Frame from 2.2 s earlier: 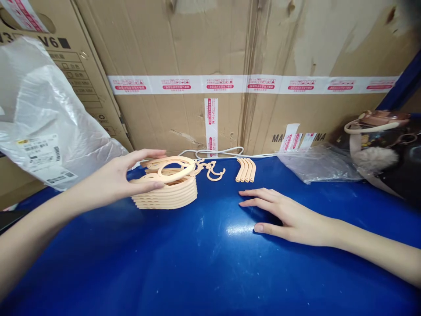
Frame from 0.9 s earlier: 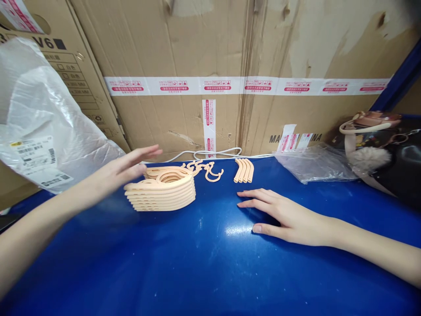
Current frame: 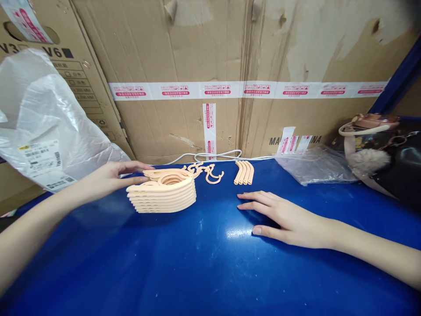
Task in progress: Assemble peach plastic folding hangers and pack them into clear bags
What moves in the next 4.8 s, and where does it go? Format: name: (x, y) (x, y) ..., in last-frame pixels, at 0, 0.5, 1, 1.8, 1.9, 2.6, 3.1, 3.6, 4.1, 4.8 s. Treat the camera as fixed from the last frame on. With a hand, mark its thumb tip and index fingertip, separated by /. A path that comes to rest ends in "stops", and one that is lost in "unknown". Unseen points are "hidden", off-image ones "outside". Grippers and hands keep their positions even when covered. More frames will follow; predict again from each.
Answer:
peach curved hanger arm: (251, 172) (251, 172) (251, 172) (251, 172) (251, 172) (259, 170) (252, 226) (240, 240) (236, 238) (242, 242)
peach curved hanger arm: (247, 172) (247, 172) (247, 172) (247, 172) (247, 172) (255, 171) (252, 220) (239, 232) (235, 229) (239, 233)
peach hanger hook: (212, 182) (212, 182) (212, 182) (212, 182) (212, 182) (212, 182) (212, 182) (212, 182) (206, 181) (245, 211)
left hand: (150, 177)/(154, 171) (150, 177)/(151, 173) (148, 178)/(147, 178) (132, 164)/(137, 159) (128, 149)/(134, 142) (227, 234)/(235, 222) (241, 253)/(243, 224) (229, 245)/(232, 234) (229, 243)/(229, 236) (231, 247)/(233, 240)

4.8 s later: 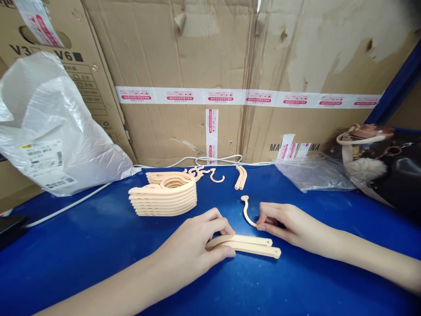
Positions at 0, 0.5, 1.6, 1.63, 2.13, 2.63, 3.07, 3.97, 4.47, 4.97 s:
peach hanger connector piece: (199, 176) (199, 176) (201, 175) (201, 175) (204, 175) (222, 202) (220, 206) stops
peach hanger connector piece: hidden hidden hidden hidden (193, 174) (193, 174) (193, 174) (223, 178) stops
peach hanger hook: (214, 179) (214, 179) (214, 179) (214, 179) (214, 179) (214, 179) (214, 179) (214, 179) (226, 181) (231, 180)
left hand: (234, 253)/(235, 245) (233, 252)/(236, 246) (234, 254)/(232, 243) (234, 254)/(232, 243) (235, 253)/(232, 244) (234, 250)/(233, 248) (235, 255)/(238, 244) (235, 255)/(240, 244) (236, 239)/(233, 223) (230, 230)/(226, 210)
right hand: (259, 224)/(265, 232) (250, 212)/(255, 215) (202, 174)/(200, 170) (202, 174)/(200, 170) (214, 166)/(214, 166) (229, 197)/(232, 197) (214, 183)/(213, 183) (220, 175)/(213, 174) (227, 197)/(228, 198) (241, 166)/(237, 167)

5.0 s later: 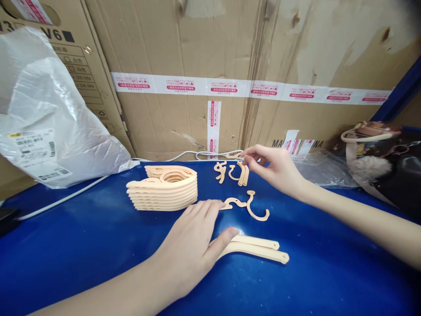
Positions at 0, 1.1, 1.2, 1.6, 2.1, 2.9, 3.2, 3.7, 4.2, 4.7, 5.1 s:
peach curved hanger arm: (250, 249) (250, 249) (250, 249) (250, 249) (250, 249) (249, 249) (265, 240) (222, 213) (227, 223) (232, 223) (232, 224)
peach hanger hook: (253, 213) (253, 213) (253, 213) (255, 211) (264, 206) (251, 192) (253, 192) (252, 194) (251, 196) (254, 195) (254, 193)
left hand: (234, 227)/(228, 205) (235, 230)/(232, 208) (234, 229)/(231, 207) (233, 229)/(230, 205) (231, 229)/(230, 205) (232, 252)/(230, 258) (240, 227)/(235, 232) (227, 212)/(218, 236) (230, 230)/(225, 240) (235, 229)/(237, 234) (236, 229)/(236, 236)
right hand: (245, 161)/(242, 161) (242, 205)/(243, 203) (242, 204)/(243, 204) (259, 196)/(250, 198) (257, 195)/(255, 197) (244, 209)/(245, 214) (246, 208)/(246, 213) (246, 210)/(246, 213) (247, 207)/(237, 182) (248, 206)/(242, 183) (248, 205)/(241, 181)

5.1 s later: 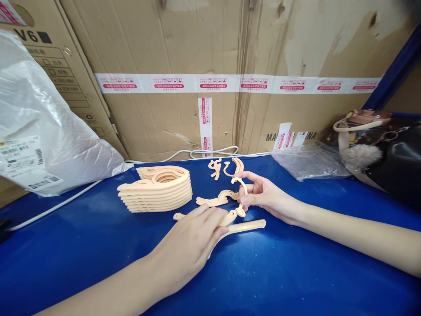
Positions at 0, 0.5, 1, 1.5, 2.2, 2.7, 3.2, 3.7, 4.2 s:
peach curved hanger arm: (225, 220) (224, 219) (225, 222) (225, 221) (223, 221) (210, 233) (197, 241) (194, 246) (193, 247)
peach curved hanger arm: (237, 228) (237, 228) (237, 228) (237, 228) (237, 228) (230, 232) (246, 205) (235, 217) (232, 221)
peach hanger hook: (245, 189) (245, 189) (247, 189) (247, 188) (246, 190) (233, 190) (222, 187) (222, 190) (220, 192)
left hand: (227, 225)/(228, 232) (227, 227)/(227, 225) (228, 227)/(228, 227) (229, 225)/(227, 222) (227, 224)/(229, 220) (221, 214)/(222, 225) (225, 207)/(225, 214) (222, 204)/(224, 221) (221, 210)/(227, 216)
right hand: (239, 201)/(233, 178) (236, 203)/(234, 182) (238, 204)/(233, 181) (237, 198)/(229, 175) (237, 203)/(227, 178) (235, 246)/(229, 229) (245, 214)/(236, 209) (238, 222)/(236, 220) (238, 228)/(232, 224)

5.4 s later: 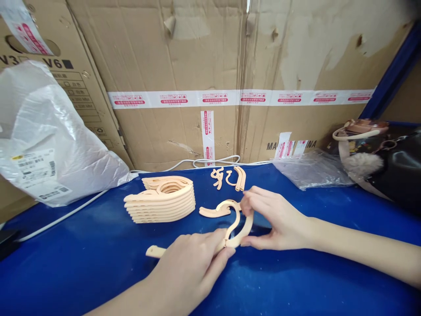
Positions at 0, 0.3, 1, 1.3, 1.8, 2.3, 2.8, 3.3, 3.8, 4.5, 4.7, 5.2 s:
peach curved hanger arm: (164, 254) (165, 248) (253, 233) (255, 227) (241, 234) (236, 234) (237, 228) (237, 233) (235, 228) (245, 222) (247, 223) (251, 231)
peach curved hanger arm: (247, 225) (241, 216) (243, 200) (249, 198) (252, 199) (249, 194) (248, 192) (248, 194) (247, 196) (240, 196) (243, 195) (241, 189)
peach hanger hook: (237, 213) (234, 211) (246, 211) (247, 206) (247, 204) (243, 206) (244, 202) (243, 204) (243, 205) (235, 202) (237, 200) (238, 197)
peach hanger connector piece: (220, 209) (220, 209) (228, 208) (223, 215) (222, 219) (219, 220) (224, 222) (223, 225) (222, 221) stops
left hand: (233, 248)/(227, 261) (237, 255)/(238, 247) (235, 248)/(230, 206) (222, 238)/(219, 218) (198, 230)/(213, 219) (222, 221)/(216, 224) (223, 225)/(227, 241) (228, 236)/(222, 239) (224, 234)/(217, 234) (224, 232)/(220, 235) (224, 233)/(221, 232) (230, 246)/(228, 232)
right hand: (241, 244)/(246, 223) (242, 229)/(237, 221) (256, 206)/(254, 207) (258, 201)/(254, 199) (247, 238)/(254, 235) (243, 236)/(246, 234) (244, 233)/(239, 230) (243, 238)/(237, 234) (243, 235)/(238, 233) (247, 201)/(245, 207) (245, 194)/(242, 200) (252, 195)/(240, 198)

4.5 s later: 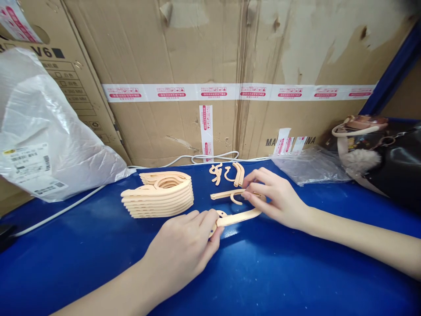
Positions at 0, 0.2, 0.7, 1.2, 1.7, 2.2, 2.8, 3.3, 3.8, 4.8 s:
peach curved hanger arm: (242, 217) (244, 218) (248, 226) (251, 233) (240, 242) (250, 251) (239, 293) (217, 293) (229, 203) (225, 202)
peach curved hanger arm: (238, 191) (240, 190) (239, 185) (241, 185) (246, 183) (232, 210) (260, 262) (245, 259) (244, 243) (238, 226)
peach hanger hook: (233, 197) (235, 196) (236, 193) (236, 192) (237, 187) (232, 218) (239, 247) (232, 242) hidden hidden
peach hanger connector piece: (219, 216) (219, 216) (217, 216) (222, 203) (218, 216) (218, 216) (218, 210) (253, 202) (251, 209) (253, 218)
left hand: (221, 226)/(217, 230) (222, 228)/(218, 227) (227, 241)/(225, 227) (214, 247)/(231, 241) (227, 249)/(227, 251) (230, 256)/(240, 256) (216, 255)/(239, 275) (220, 239)/(222, 236) (236, 236)/(236, 226) (237, 233)/(236, 233)
right hand: (245, 196)/(243, 202) (243, 190)/(240, 195) (250, 191)/(238, 194) (249, 192)/(239, 195) (249, 190)/(241, 190) (242, 217)/(236, 219) (236, 205)/(236, 207) (248, 196)/(242, 199) (253, 214)/(247, 221) (250, 225)/(252, 229)

